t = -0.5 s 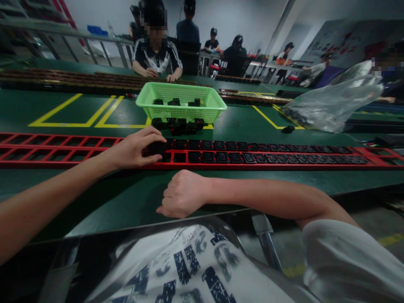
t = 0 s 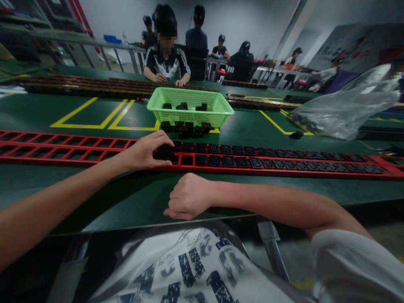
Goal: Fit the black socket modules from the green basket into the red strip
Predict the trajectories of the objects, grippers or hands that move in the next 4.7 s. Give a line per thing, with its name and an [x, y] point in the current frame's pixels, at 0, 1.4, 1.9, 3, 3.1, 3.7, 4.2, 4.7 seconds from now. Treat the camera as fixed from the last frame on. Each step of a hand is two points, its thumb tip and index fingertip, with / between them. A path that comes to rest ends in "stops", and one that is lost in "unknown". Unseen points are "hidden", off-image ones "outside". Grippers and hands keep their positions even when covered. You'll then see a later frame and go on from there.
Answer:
black socket module: [164, 152] [169, 154] [171, 155] stops
left hand: [171, 161]/[172, 148] [173, 160]/[174, 157] [172, 160]/[166, 157] [173, 162]/[163, 159] [173, 163]/[163, 160] [174, 159]/[176, 160] [175, 161]/[176, 161] [176, 158]/[178, 151]
right hand: [161, 213]/[180, 207] [164, 200]/[182, 196] [198, 134]/[197, 130] [198, 135]/[196, 131] stops

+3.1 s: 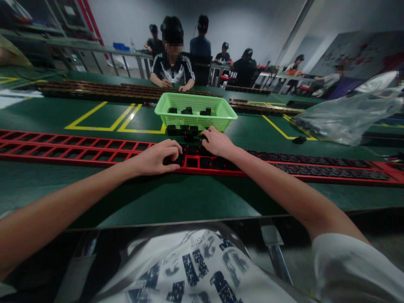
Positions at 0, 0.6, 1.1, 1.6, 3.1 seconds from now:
left hand: [179, 165]/[169, 162] [179, 161]/[181, 162] [180, 163]/[181, 163] [182, 161]/[183, 153] [181, 156]/[182, 151]

